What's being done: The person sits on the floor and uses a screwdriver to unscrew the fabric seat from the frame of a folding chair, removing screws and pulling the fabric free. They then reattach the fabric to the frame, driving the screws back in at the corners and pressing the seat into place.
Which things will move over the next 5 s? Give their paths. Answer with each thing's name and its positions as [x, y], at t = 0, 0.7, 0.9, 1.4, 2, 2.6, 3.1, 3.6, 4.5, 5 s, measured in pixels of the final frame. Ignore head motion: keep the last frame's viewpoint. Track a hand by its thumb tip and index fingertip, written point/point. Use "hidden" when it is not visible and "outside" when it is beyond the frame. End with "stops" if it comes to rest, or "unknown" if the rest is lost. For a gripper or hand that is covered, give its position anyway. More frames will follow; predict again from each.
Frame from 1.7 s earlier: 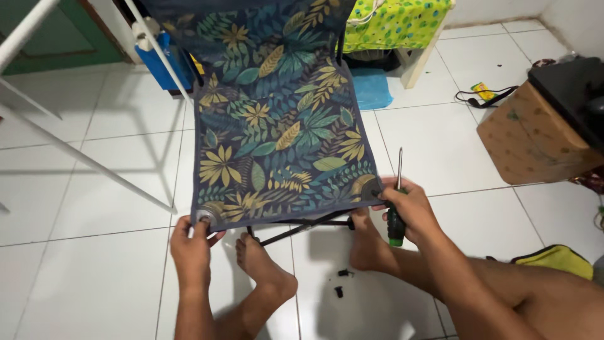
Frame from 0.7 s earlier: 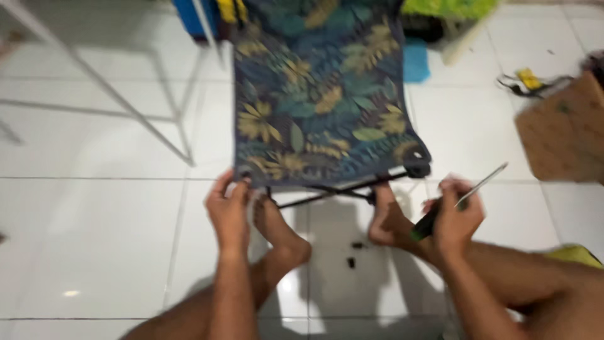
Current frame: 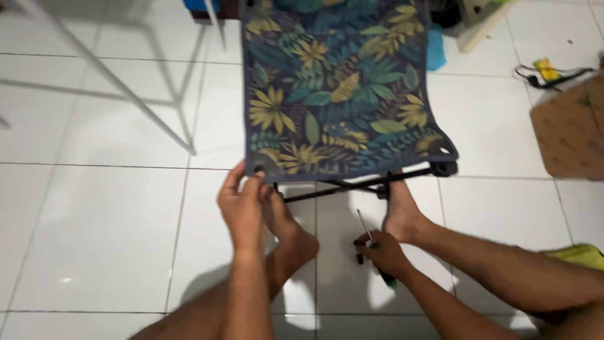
green and black screwdriver: [377, 257] [404, 252] [400, 246] [359, 203] [299, 153] [299, 155] [295, 154] [305, 159] [393, 281] [380, 252]
black plastic plug: [361, 245] [382, 215] [380, 208] [310, 181] [265, 158] [266, 160] [266, 163] hidden hidden hidden
left hand: [258, 174]/[252, 159] [265, 164]/[258, 150] [266, 163]/[259, 149] [268, 164]/[259, 150] [270, 169]/[261, 151] [268, 169]/[262, 149] [261, 168]/[262, 157] [263, 161]/[261, 156] [258, 163]/[263, 166] [261, 171]/[259, 150]
right hand: [357, 246]/[355, 242] [409, 208]/[381, 204] [404, 195]/[376, 195] [322, 177]/[317, 171] [264, 149]/[268, 150] [262, 154]/[269, 153] [264, 161]/[273, 156] [266, 164]/[285, 153] [378, 254]/[380, 254] [372, 248]/[372, 241]

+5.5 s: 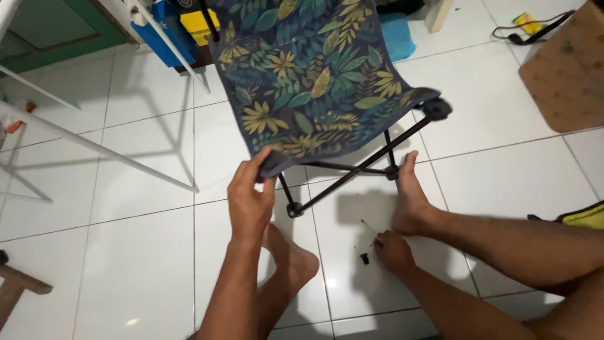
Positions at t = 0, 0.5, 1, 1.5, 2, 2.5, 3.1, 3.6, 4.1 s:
leaf-print folding chair: [316, 83] [327, 53] [304, 72] [313, 135] [311, 151] [318, 153] [315, 153] [305, 159] [306, 163]
green and black screwdriver: [379, 240] [387, 247] [377, 191] [333, 192] [321, 181] [317, 181] [312, 182] [386, 216] [307, 141]
small metal screw: hidden hidden hidden [288, 185] [282, 181] [286, 185] [281, 176] [277, 168] [277, 170]
left hand: [271, 174]/[267, 147] [304, 115]/[293, 83] [289, 117]/[270, 96] [277, 179]/[261, 161] [289, 190]/[274, 177] [289, 188]/[272, 176] [275, 181]/[268, 172] [275, 178]/[272, 170] [276, 174]/[271, 168]
right hand: [372, 240]/[371, 237] [369, 241]/[376, 243] [353, 174]/[345, 173] [302, 185]/[298, 183] [288, 177]/[287, 179] [282, 177]/[283, 179] [281, 173]/[284, 169] [364, 217]/[349, 183] [307, 154]/[309, 129]

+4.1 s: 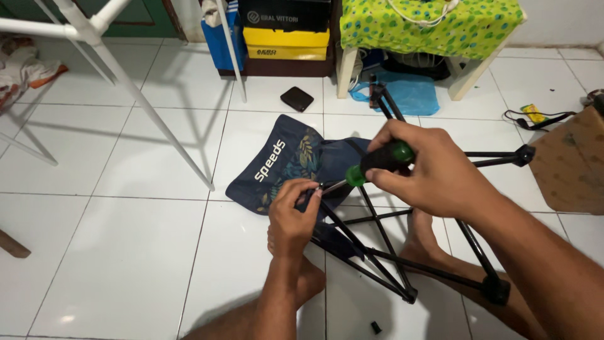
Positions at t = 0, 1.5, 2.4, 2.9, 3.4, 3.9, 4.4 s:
green and black screwdriver: [376, 165] [334, 148] [335, 140] [336, 143] [329, 142] [342, 141] [326, 152]
right hand: [374, 176]/[378, 156] [322, 143]/[345, 122] [323, 133]/[340, 106] [324, 130]/[347, 110] [319, 143]/[326, 103] [327, 135]/[353, 105] [311, 138]/[324, 113]

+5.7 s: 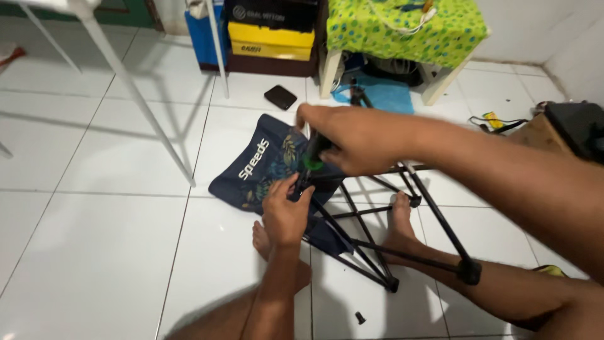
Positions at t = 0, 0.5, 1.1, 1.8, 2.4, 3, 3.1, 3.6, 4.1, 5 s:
leaf-print folding chair: [330, 186] [329, 190] [337, 181] [343, 93] [324, 110] [330, 120] [330, 122] [328, 126] [330, 127] [329, 131]
green and black screwdriver: [315, 153] [312, 155] [386, 135] [396, 203] [425, 188] [430, 194] [430, 197] [421, 209] [421, 213] [415, 216]
black plastic plug: [360, 318] [360, 318] [360, 318] [360, 318] [360, 318] [360, 318] [360, 318] [360, 318] [360, 318] [380, 259]
left hand: [311, 189]/[295, 176] [310, 192]/[296, 178] [311, 189]/[295, 175] [272, 167]/[298, 140] [380, 213]/[380, 191] [405, 202]/[397, 196] [394, 197]/[394, 196] [388, 195]/[387, 197] [275, 179]/[258, 163] [351, 324]/[350, 312]
right hand: [302, 152]/[312, 118] [313, 161]/[321, 135] [364, 133]/[374, 137] [380, 193]/[380, 189] [415, 155]/[411, 169] [409, 178]/[412, 180] [410, 183]/[414, 183] [406, 188]/[402, 184] [406, 191]/[402, 190] [397, 194]/[398, 193]

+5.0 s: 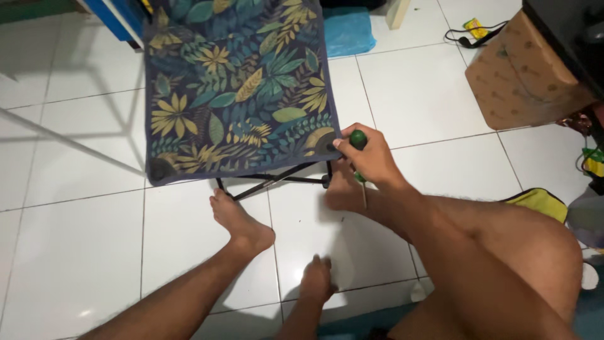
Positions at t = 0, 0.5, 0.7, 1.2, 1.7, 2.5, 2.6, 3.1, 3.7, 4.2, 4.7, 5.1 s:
leaf-print folding chair: [243, 87] [242, 84] [241, 80] [243, 81] [243, 80] [244, 102] [247, 107] [249, 94] [242, 81] stops
green and black screwdriver: [360, 162] [356, 166] [355, 167] [352, 166] [347, 165] [358, 165] [362, 165] [365, 167] [353, 169] stops
black plastic plug: [323, 210] [321, 173] [325, 152] [322, 147] [324, 150] [234, 316] [224, 334] [265, 258] [323, 153] [325, 144] stops
left hand: [329, 274]/[328, 263] [320, 191]/[316, 173] [325, 164]/[322, 140] [312, 145]/[312, 149] [317, 142]/[311, 151] [236, 193]/[229, 187] [233, 197]/[219, 190] [257, 219]/[221, 191] [316, 158]/[317, 146] [317, 153]/[321, 146] [322, 156]/[323, 147] [322, 148]/[324, 140]
right hand: [336, 142]/[339, 141] [336, 146]/[337, 143] [336, 145]/[336, 142] [330, 147]/[331, 144] [325, 145]/[328, 144] [338, 147]/[339, 145] [342, 146]/[343, 145] [350, 143]/[350, 146] [335, 146]/[333, 144] [329, 148]/[329, 146] stops

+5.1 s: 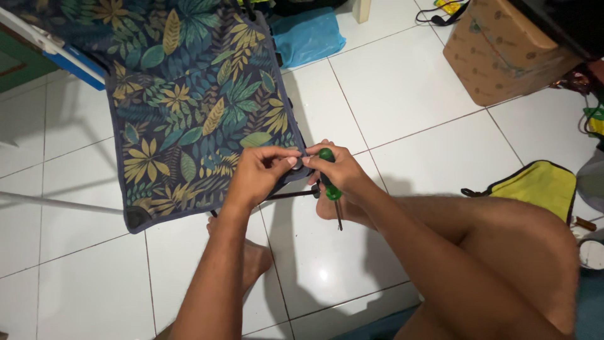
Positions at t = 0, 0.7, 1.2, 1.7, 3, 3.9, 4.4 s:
leaf-print folding chair: [206, 113] [206, 112] [207, 113] [206, 115] [205, 113] [199, 101] [232, 150]
green and black screwdriver: [331, 179] [332, 179] [334, 176] [337, 180] [347, 179] [353, 237] [394, 184]
left hand: [295, 163]/[297, 154] [292, 157]/[293, 153] [291, 158]/[286, 160] [296, 167]/[289, 169] [301, 198]/[291, 173] [288, 162]/[287, 123] [319, 123]/[310, 103]
right hand: [307, 160]/[304, 156] [307, 160]/[302, 155] [308, 161]/[308, 160] [312, 166]/[308, 155] [329, 156]/[329, 158] [334, 228]/[344, 230] [377, 160]/[372, 162]

